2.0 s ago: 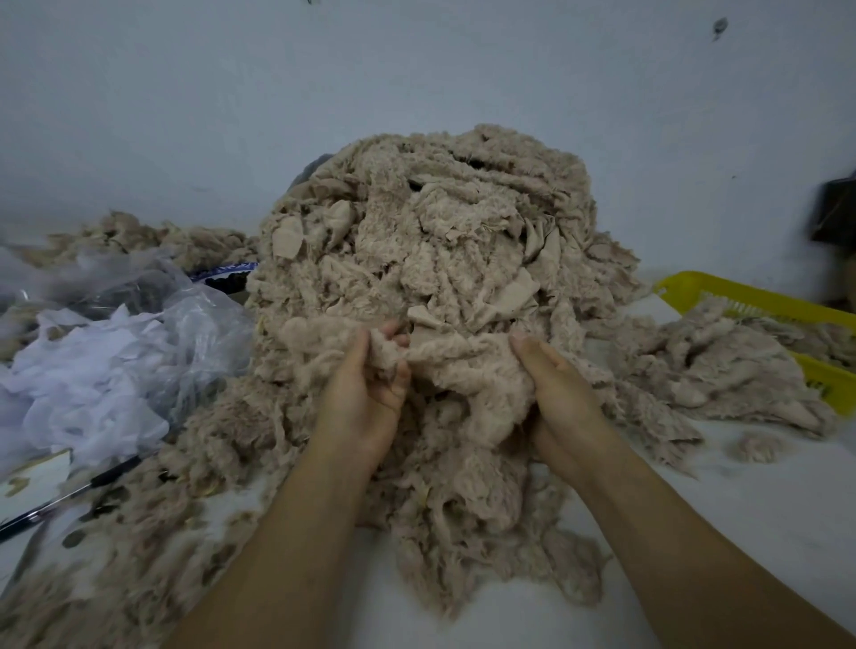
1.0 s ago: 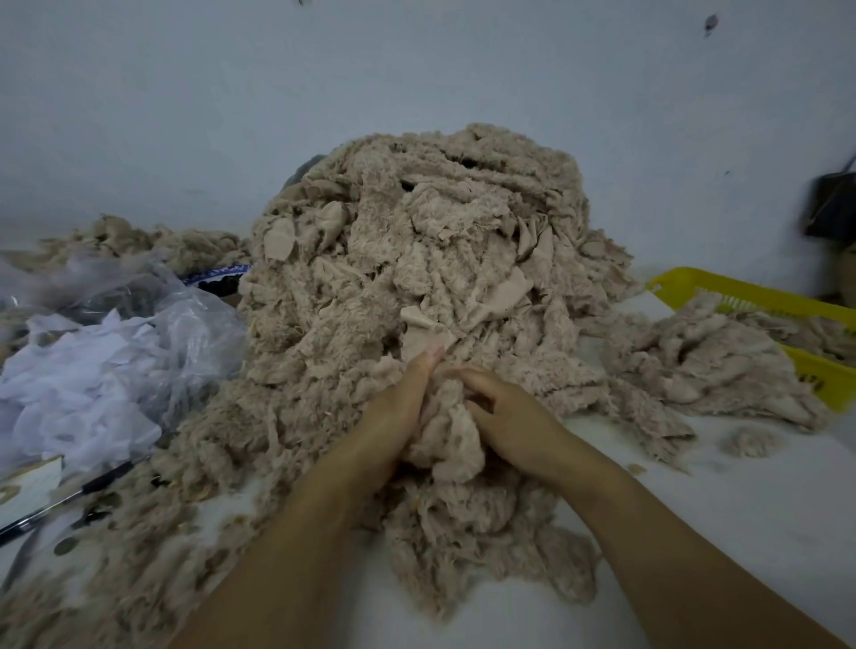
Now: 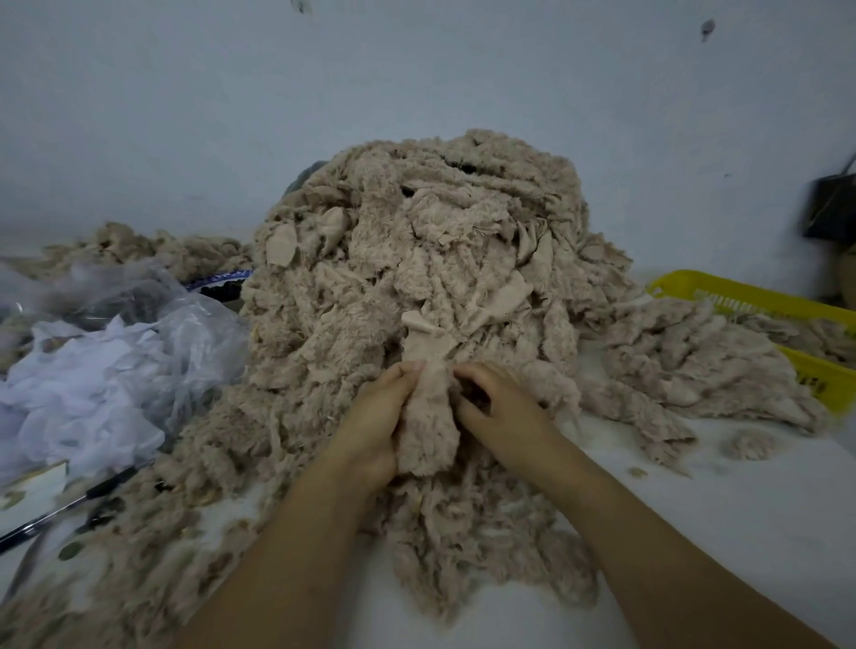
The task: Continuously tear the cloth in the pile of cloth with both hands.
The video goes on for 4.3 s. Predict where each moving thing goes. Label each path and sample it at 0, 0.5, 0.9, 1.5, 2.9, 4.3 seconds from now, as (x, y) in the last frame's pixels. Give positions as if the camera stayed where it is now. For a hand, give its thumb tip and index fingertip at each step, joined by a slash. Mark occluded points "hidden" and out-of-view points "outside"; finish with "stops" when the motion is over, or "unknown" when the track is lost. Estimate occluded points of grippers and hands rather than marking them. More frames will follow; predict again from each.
ragged beige fuzzy cloth strip: (431, 422) (435, 401) (430, 387) (467, 386) (414, 363) (445, 394)
left hand: (434, 366)/(441, 375) (443, 338)/(456, 346) (418, 342)/(441, 348) (463, 397)/(474, 381) (398, 348)/(442, 341) (432, 356)/(459, 363)
right hand: (449, 392)/(440, 367) (470, 356)/(470, 366) (459, 392)/(461, 399) (487, 352)/(478, 375) (472, 340)/(478, 345) (460, 382)/(466, 386)

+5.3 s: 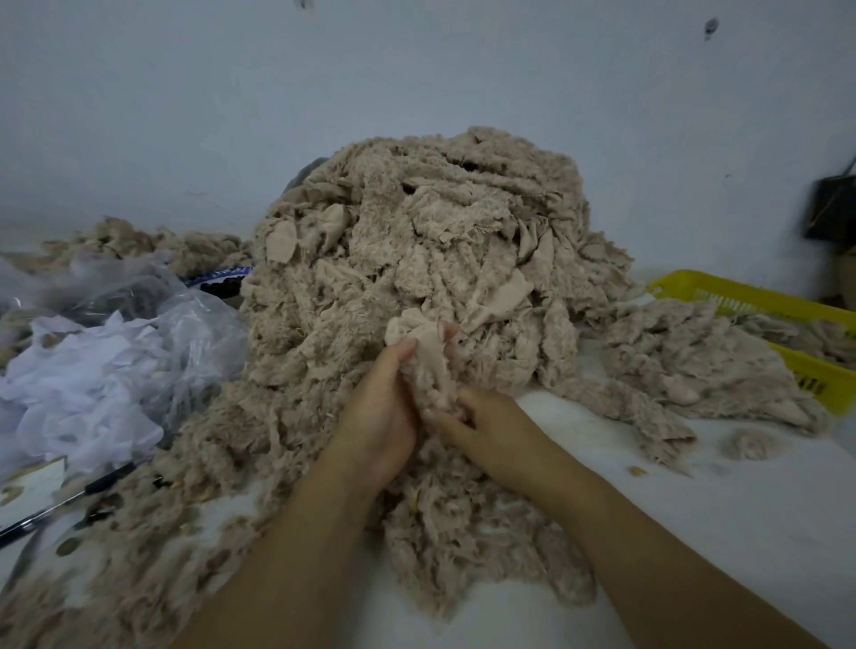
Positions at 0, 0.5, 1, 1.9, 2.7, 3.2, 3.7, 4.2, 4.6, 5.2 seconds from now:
ragged beige fuzzy cloth strip: (428, 368) (445, 378) (452, 367) (455, 372) (437, 365) (410, 388) (431, 378) (450, 368) (449, 376) (439, 365)
left hand: (414, 337)/(458, 328) (363, 347)/(371, 347) (409, 359)/(436, 362) (459, 357)/(467, 377) (360, 335)/(397, 331) (394, 343)/(407, 358) (384, 345)/(381, 372) (458, 354)/(463, 371) (474, 380)/(480, 369) (438, 358)/(450, 370)
right hand: (421, 408)/(441, 425) (511, 361)/(507, 367) (523, 353)/(515, 379) (502, 354)/(478, 377) (576, 339)/(553, 356) (430, 396)/(428, 376) (504, 364)/(510, 386) (479, 348)/(483, 336) (478, 348)/(467, 392) (491, 339)/(500, 386)

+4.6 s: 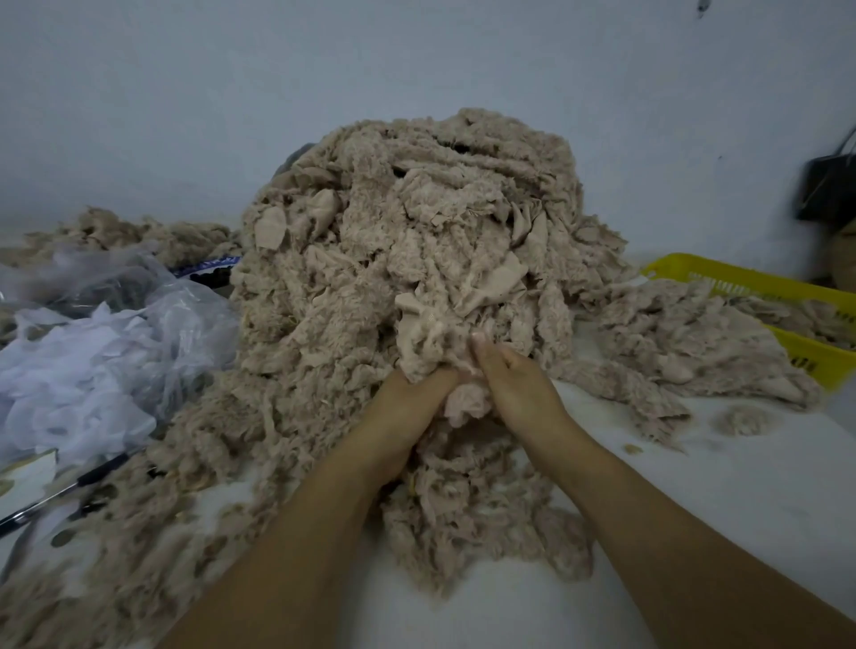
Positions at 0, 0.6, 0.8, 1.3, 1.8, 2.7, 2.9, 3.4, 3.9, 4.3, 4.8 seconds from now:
ragged beige fuzzy cloth strip: (444, 359) (434, 347) (429, 343) (455, 346) (419, 354) (636, 275) hidden hidden hidden hidden hidden
large beige fuzzy cloth piece: hidden hidden hidden hidden hidden (479, 352) (479, 352) (479, 341) (458, 355) (476, 350) (490, 365)
left hand: (469, 361)/(475, 351) (433, 341)/(445, 353) (457, 354)/(472, 359) (455, 360)/(461, 362) (412, 332)/(411, 335) (447, 331)/(452, 322) (449, 364)/(442, 343) (468, 354)/(458, 391) (443, 331)/(471, 341) (494, 380)/(489, 409) (463, 343)/(483, 372)
right hand: (473, 330)/(462, 375) (486, 320)/(496, 367) (440, 348)/(465, 354) (530, 315)/(544, 353) (547, 335)/(559, 364) (611, 291)/(581, 295) (497, 350)/(496, 358) (497, 319)/(473, 358) (411, 408)/(457, 433) (469, 332)/(454, 342) (511, 334)/(492, 336)

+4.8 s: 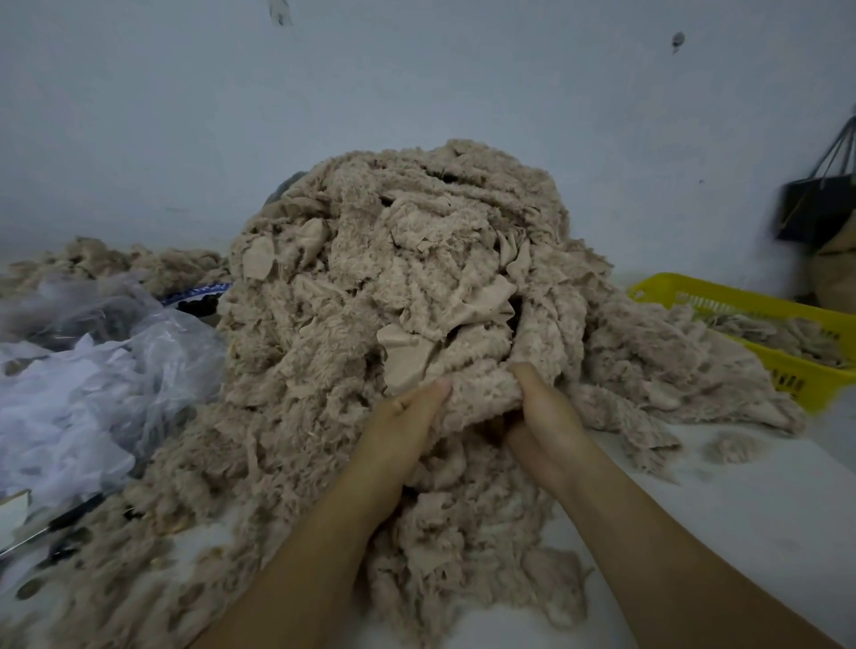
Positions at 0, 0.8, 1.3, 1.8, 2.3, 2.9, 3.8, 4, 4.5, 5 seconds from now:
large beige fuzzy cloth piece: (477, 395) (458, 372) (434, 357) (419, 379) (429, 397) (473, 386) (446, 397) (447, 398) (454, 399) (427, 406)
left hand: (449, 375)/(470, 404) (343, 367)/(356, 351) (378, 362)/(399, 343) (332, 352)/(378, 345) (390, 344)/(434, 353) (469, 383)/(476, 466) (427, 385)/(445, 372) (405, 388)/(419, 362) (453, 375)/(451, 344) (367, 373)/(382, 361)
right hand: (498, 363)/(480, 365) (542, 360)/(537, 366) (483, 362)/(490, 324) (471, 388)/(476, 414) (447, 362)/(431, 386) (499, 355)/(477, 357) (461, 354)/(452, 390) (471, 361)/(476, 392) (457, 363)/(457, 393) (459, 371)/(473, 401)

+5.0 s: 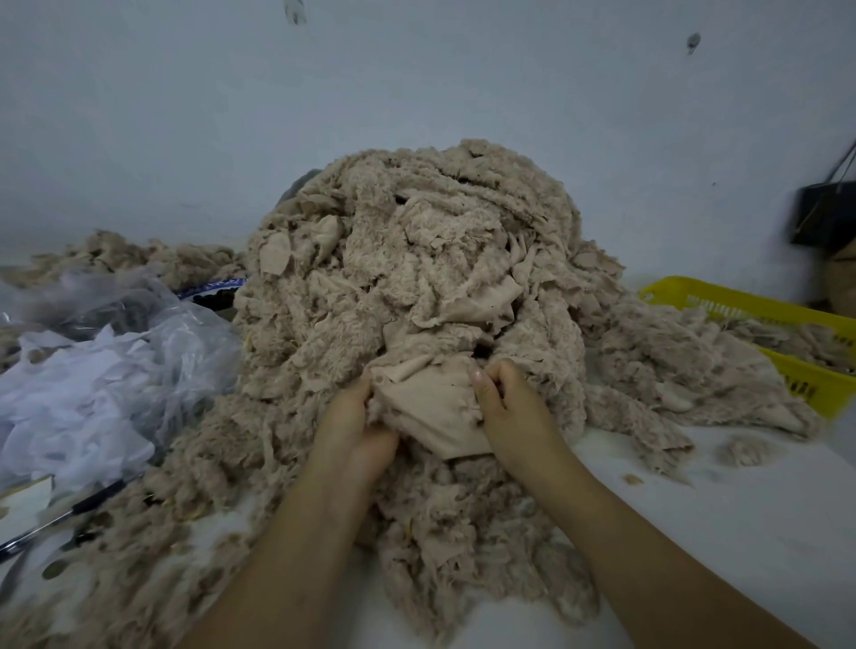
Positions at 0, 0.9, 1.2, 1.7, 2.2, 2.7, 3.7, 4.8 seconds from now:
large beige fuzzy cloth piece: (439, 401) (452, 425) (450, 420) (451, 406) (467, 382) (470, 370) (482, 411) (446, 393)
left hand: (380, 368)/(395, 356) (460, 376)/(484, 389) (437, 362)/(467, 377) (342, 356)/(356, 367) (357, 321)/(432, 342) (483, 378)/(485, 403) (489, 423)/(502, 420) (414, 357)/(444, 366)
right hand: (471, 368)/(485, 398) (455, 367)/(453, 385) (425, 390)/(434, 411) (489, 351)/(484, 385) (519, 339)/(499, 358) (489, 349)/(479, 332) (528, 338)/(503, 360) (504, 386)/(488, 362)

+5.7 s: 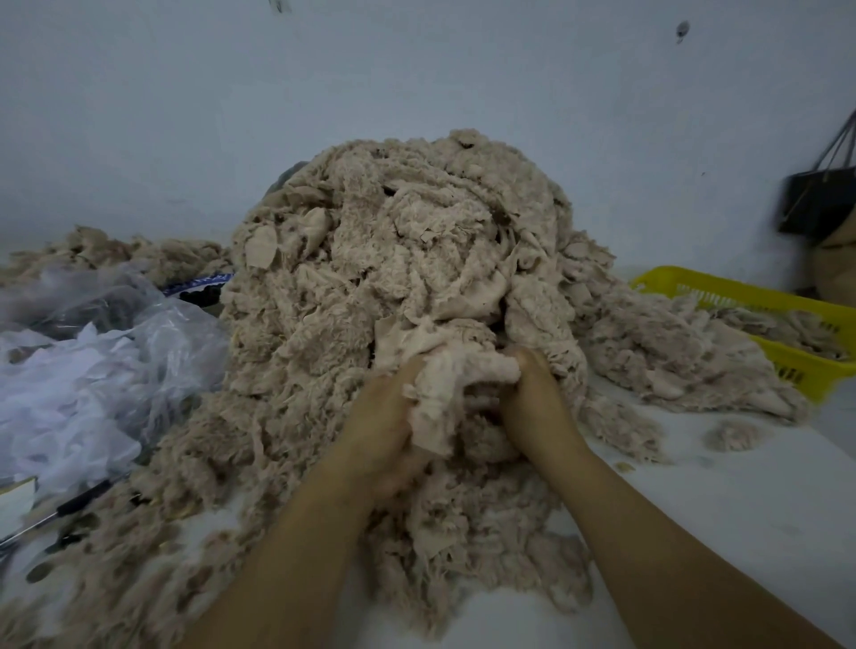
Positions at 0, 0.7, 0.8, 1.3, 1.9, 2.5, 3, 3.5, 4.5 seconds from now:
large beige fuzzy cloth piece: (455, 381) (452, 374) (472, 379) (471, 368) (470, 383) (460, 397) (487, 393) (460, 355) (467, 381)
left hand: (442, 368)/(452, 391) (445, 405)/(474, 390) (459, 399)/(486, 389) (447, 369)/(454, 390) (447, 359)/(465, 354) (364, 338)/(392, 339) (454, 352)/(470, 388) (402, 345)/(430, 350) (410, 351)/(455, 349)
right hand: (509, 379)/(499, 372) (477, 331)/(452, 354) (477, 352)/(463, 370) (410, 441)/(434, 448) (530, 345)/(491, 363) (495, 344)/(477, 350) (531, 316)/(472, 341) (515, 327)/(523, 336) (465, 366)/(461, 350)

